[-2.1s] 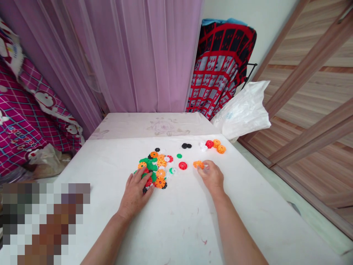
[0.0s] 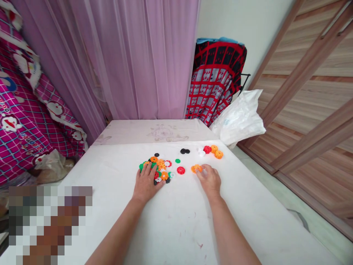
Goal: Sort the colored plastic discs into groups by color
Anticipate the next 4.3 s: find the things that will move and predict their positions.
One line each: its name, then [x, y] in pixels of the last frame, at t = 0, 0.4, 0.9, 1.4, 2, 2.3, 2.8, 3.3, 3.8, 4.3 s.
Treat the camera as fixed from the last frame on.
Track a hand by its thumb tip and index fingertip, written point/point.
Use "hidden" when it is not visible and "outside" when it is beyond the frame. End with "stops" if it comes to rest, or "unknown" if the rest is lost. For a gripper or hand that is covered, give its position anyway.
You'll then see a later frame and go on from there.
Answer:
orange plastic disc: [164, 175] [164, 175] [164, 175] [165, 177] [198, 166] [197, 168] stops
white plastic disc: [171, 175] [171, 175] [171, 175] [171, 175] [171, 175] [171, 175] [171, 175] [172, 174] [178, 178] [182, 181]
left hand: [163, 180]/[157, 166] [148, 179]/[144, 169] [146, 178]/[143, 169] [142, 178]/[143, 168] [144, 178]/[144, 169] stops
right hand: [199, 170]/[201, 167] [195, 171]/[197, 169] [195, 171]/[194, 167] [164, 181]/[162, 175] [197, 169]/[198, 165] [197, 170]/[198, 167] [197, 170]/[197, 167] [175, 178]/[173, 177] [177, 180]/[176, 179] [182, 180]/[180, 181]

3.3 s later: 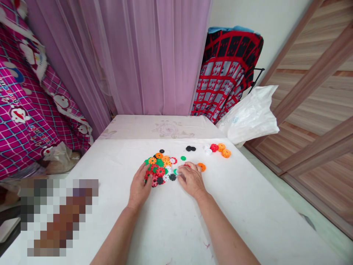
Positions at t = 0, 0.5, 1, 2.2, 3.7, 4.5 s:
white plastic disc: [178, 172] [184, 175] [187, 178] [187, 179] hidden hidden
green plastic disc: [175, 172] [175, 172] [175, 172] [184, 157] stops
white plastic disc: hidden hidden hidden [173, 173] [188, 176] [188, 178]
right hand: [180, 175]/[178, 174] [183, 177]/[182, 176] [187, 177]/[185, 178] [185, 158]/[184, 158] [189, 180]/[188, 176] [188, 181]/[186, 180]

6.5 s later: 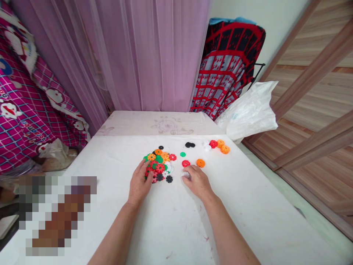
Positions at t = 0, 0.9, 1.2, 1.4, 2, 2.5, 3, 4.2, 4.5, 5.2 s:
black plastic disc: [169, 179] [197, 145] [194, 143] stops
right hand: [186, 175]/[183, 172] [197, 148]/[196, 144] [194, 145]/[192, 140] [195, 146]/[192, 140] [199, 147]/[194, 148] [192, 149]/[186, 149] [192, 148]/[188, 149] [196, 146]/[192, 144] [189, 151]/[185, 150] [166, 175]/[164, 173]

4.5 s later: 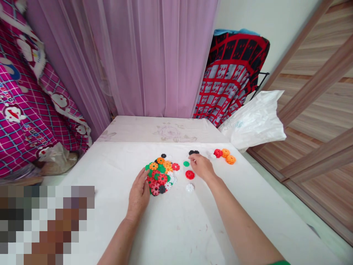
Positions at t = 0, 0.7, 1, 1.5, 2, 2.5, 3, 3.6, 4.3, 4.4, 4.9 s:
white plastic disc: [168, 185] [168, 185] [168, 185] [171, 191] [172, 192] [191, 186] [190, 186] [190, 186] [189, 187] [189, 187] hidden
white plastic disc: hidden hidden hidden hidden hidden [176, 179] [176, 179] [176, 177] [195, 182] [193, 183] [190, 185]
right hand: [193, 161]/[188, 159] [169, 187]/[166, 185] [170, 185]/[167, 185] [176, 187]/[171, 188] [174, 196]/[170, 190] [194, 191]/[192, 181] [193, 189]/[190, 180] [177, 181]/[176, 176] [197, 186]/[195, 181] [195, 188]/[191, 182] [193, 189]/[188, 183]

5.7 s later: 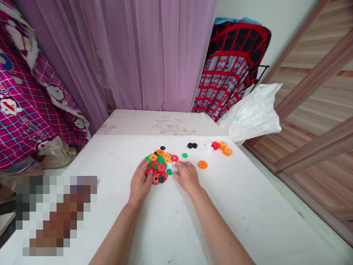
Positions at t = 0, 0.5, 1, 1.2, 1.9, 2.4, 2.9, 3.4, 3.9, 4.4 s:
white plastic disc: [175, 169] [192, 172] [189, 175] [188, 176] [188, 176] [188, 177] hidden hidden hidden hidden
white plastic disc: [169, 165] [169, 165] [169, 165] [169, 165] [169, 164] [192, 170] [189, 174] [188, 176] [188, 175] [182, 174]
right hand: [177, 173]/[175, 168] [196, 177]/[194, 170] [192, 177]/[190, 171] [191, 173]/[187, 170] [169, 167]/[170, 164] [193, 173]/[190, 168] [192, 178]/[188, 173] [199, 183]/[193, 181] [189, 181]/[186, 169] [183, 178]/[179, 173]

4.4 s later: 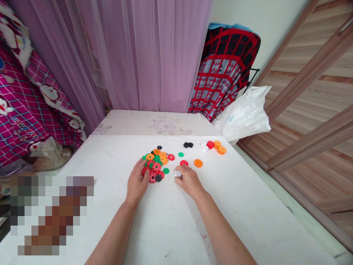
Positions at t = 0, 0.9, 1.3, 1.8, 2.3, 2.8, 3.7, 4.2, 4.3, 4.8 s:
red plastic disc: [171, 157] [173, 156] [173, 156] [187, 158] [185, 163] [184, 164] [183, 164] [182, 164] hidden hidden
white plastic disc: hidden hidden hidden [173, 161] [173, 161] [173, 161] [174, 159] [178, 164] [178, 168] [177, 172]
right hand: [179, 177]/[175, 172] [172, 158]/[171, 156] [172, 158]/[172, 156] [187, 161]/[185, 158] [185, 167]/[182, 165] [184, 166]/[182, 164] [174, 161]/[173, 159] [179, 167]/[176, 162] [179, 172]/[177, 168] [178, 174]/[175, 169]

